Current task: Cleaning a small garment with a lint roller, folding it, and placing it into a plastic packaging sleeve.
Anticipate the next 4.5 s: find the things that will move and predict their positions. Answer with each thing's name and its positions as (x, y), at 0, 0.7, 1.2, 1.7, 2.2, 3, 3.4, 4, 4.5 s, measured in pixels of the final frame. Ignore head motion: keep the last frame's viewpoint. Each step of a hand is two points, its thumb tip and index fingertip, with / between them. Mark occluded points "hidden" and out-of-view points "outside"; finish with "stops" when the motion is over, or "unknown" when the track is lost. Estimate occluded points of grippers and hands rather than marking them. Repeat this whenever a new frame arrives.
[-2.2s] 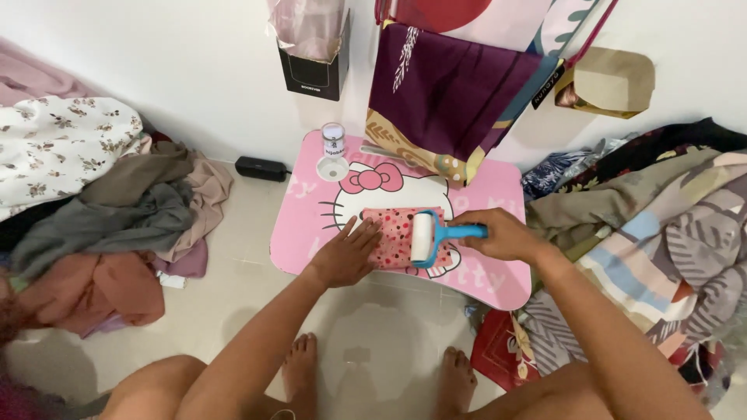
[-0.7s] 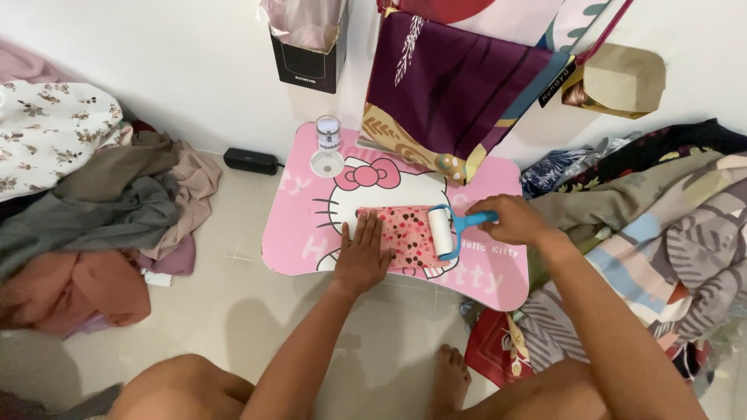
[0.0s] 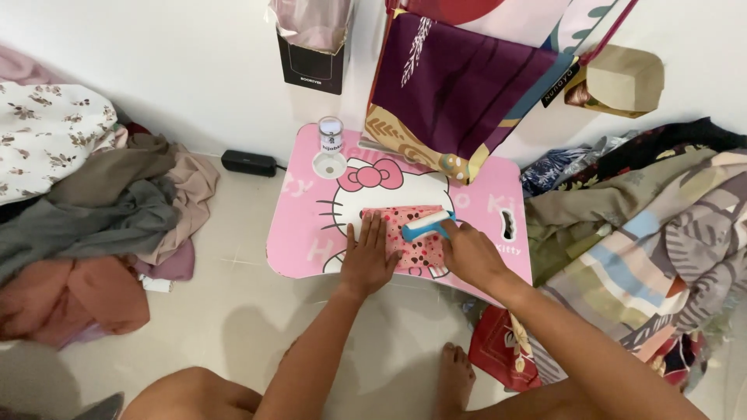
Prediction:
blue lint roller with white roll: (433, 230) (436, 190) (404, 225) (410, 208) (392, 219) (426, 231) (464, 225) (435, 235) (483, 218)
left hand: (401, 251)/(385, 222) (431, 279)/(423, 238) (438, 309)/(440, 266) (441, 308)/(444, 266) (437, 314)/(438, 274) (393, 247)/(385, 222) (393, 245)/(383, 220) (393, 246)/(383, 220) (400, 248)/(388, 220)
right hand: (445, 242)/(442, 227) (454, 207)/(453, 192) (416, 241)/(416, 226) (421, 223)/(424, 212) (403, 237)/(404, 223) (451, 232)/(435, 222) (489, 226)/(479, 218) (460, 235)/(448, 226) (513, 229)/(501, 215)

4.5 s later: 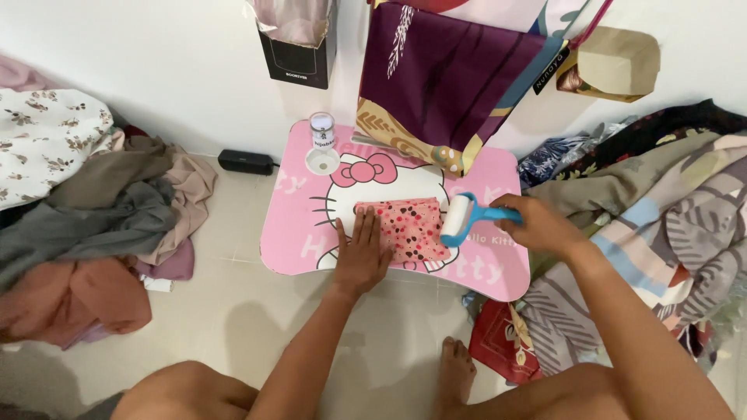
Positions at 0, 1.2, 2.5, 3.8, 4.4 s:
blue lint roller with white roll: (474, 215) (406, 203) (380, 236) (429, 221) (423, 222)
left hand: (391, 247)/(379, 218) (429, 296)/(434, 255) (420, 303)/(419, 276) (380, 240)/(374, 219) (380, 240)/(375, 219)
right hand: (504, 225)/(493, 211) (421, 213)/(422, 199) (388, 253)/(392, 242) (452, 220)/(439, 212) (452, 224)/(437, 214)

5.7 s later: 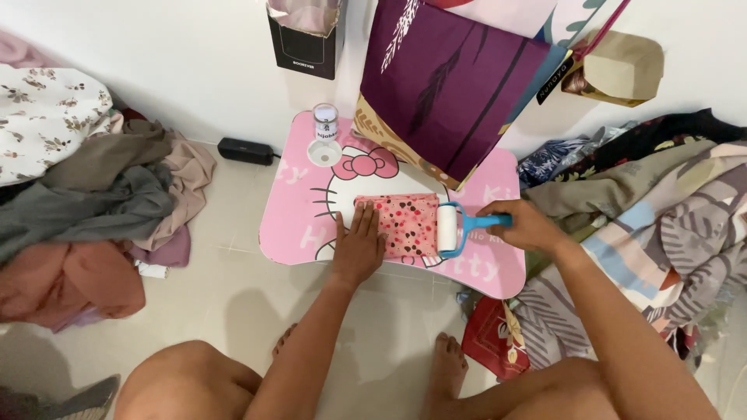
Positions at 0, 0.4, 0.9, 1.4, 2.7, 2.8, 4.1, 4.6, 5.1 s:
blue lint roller with white roll: (465, 225) (449, 213) (389, 231) (386, 222) (626, 97) stops
small pink dotted garment: (399, 226) (399, 226) (399, 226) (399, 226) (399, 226) (399, 226) (397, 239) (392, 243) (407, 229)
left hand: (384, 234)/(378, 211) (457, 277)/(452, 236) (457, 289)/(447, 248) (459, 291)/(447, 249) (443, 281)/(448, 234) (420, 281)/(423, 236) (374, 274)/(382, 247) (357, 276)/(377, 246) (366, 224)/(373, 219)
right hand: (492, 232)/(481, 219) (481, 223)/(472, 206) (412, 235)/(397, 222) (415, 229)/(401, 213) (625, 132)/(659, 113) (629, 125)/(695, 102) (431, 283)/(422, 247) (436, 270)/(423, 243) (452, 228)/(441, 229)

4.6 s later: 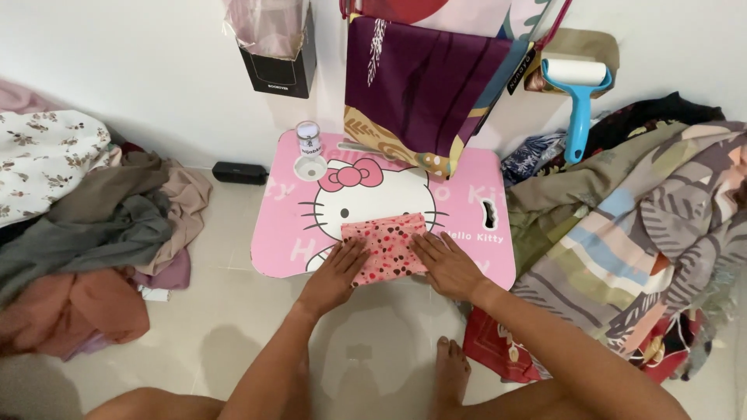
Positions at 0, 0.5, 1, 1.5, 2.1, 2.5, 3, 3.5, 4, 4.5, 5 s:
blue lint roller with white roll: (579, 93) (579, 93) (579, 93) (579, 93) (579, 93) (573, 97) (561, 103) (395, 243) (374, 228) (377, 213) (392, 239)
small pink dotted garment: (385, 249) (397, 234) (401, 225) (399, 228) (392, 233) stops
left hand: (352, 282)/(368, 252) (355, 230)/(361, 225) (375, 216)/(364, 214) (363, 230)/(346, 208) (452, 269)/(430, 227) (457, 270)/(429, 230) (463, 279)/(436, 232) (433, 272)/(426, 263) (431, 260)/(432, 245) (432, 261)/(436, 241) (433, 265)/(434, 253)
right hand: (427, 271)/(413, 246) (438, 229)/(427, 230) (431, 211)/(442, 194) (429, 244)/(445, 216) (546, 152)/(554, 134) (560, 126)/(587, 108) (572, 141)/(591, 115) (410, 249)/(400, 236) (391, 233)/(378, 220) (392, 218)/(381, 208) (405, 241)/(395, 229)

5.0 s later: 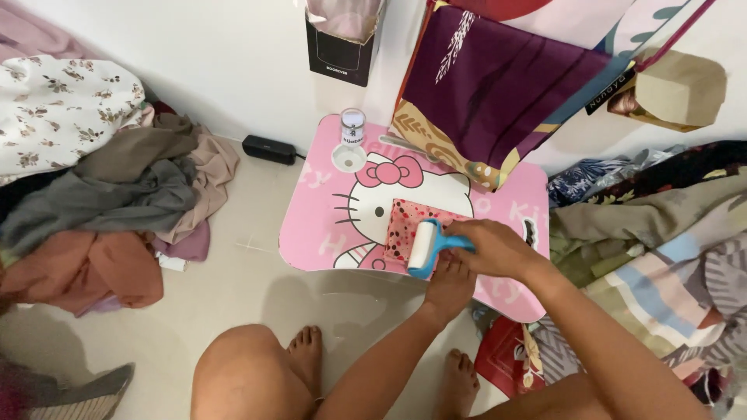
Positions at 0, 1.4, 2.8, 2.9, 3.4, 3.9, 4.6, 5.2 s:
blue lint roller with white roll: (438, 244) (422, 224) (450, 238) (456, 241) (491, 237) (483, 223) (448, 238) (486, 240)
left hand: (469, 272)/(470, 260) (468, 274)/(481, 256) (415, 232)/(411, 209) stops
right hand: (457, 250)/(446, 236) (442, 235)/(432, 221) (473, 251)/(461, 233) (482, 255)/(470, 239) (516, 248)/(508, 235) (505, 231)/(499, 220) (473, 251)/(459, 233) (511, 251)/(496, 235)

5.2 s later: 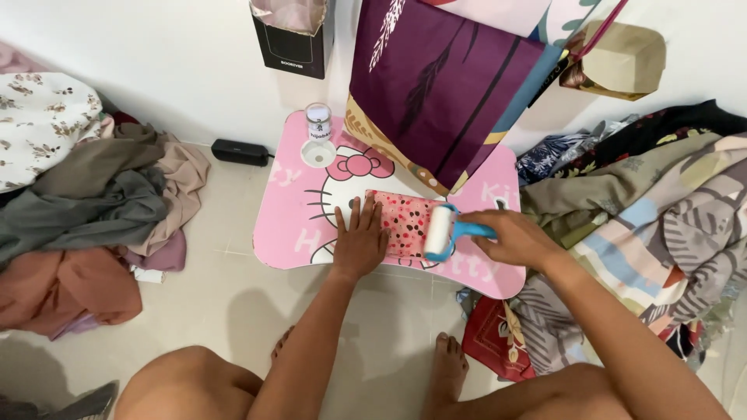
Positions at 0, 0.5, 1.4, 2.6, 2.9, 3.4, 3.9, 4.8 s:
blue lint roller with white roll: (454, 230) (448, 218) (434, 240) (456, 214) (432, 237) (487, 212) (424, 235) (415, 211)
left hand: (387, 229)/(380, 205) (386, 228)/(378, 206) (387, 230)/(378, 205) (387, 231)/(378, 205) (387, 229)/(377, 204) (411, 231)/(394, 200) (465, 286)/(453, 249) (469, 278)/(445, 233)
right hand: (475, 239)/(461, 224) (468, 222)/(453, 214) (453, 246)/(436, 235) (480, 223)/(464, 210) (455, 245)/(438, 230) (512, 228)/(499, 208) (445, 242)/(428, 229) (438, 219)/(420, 205)

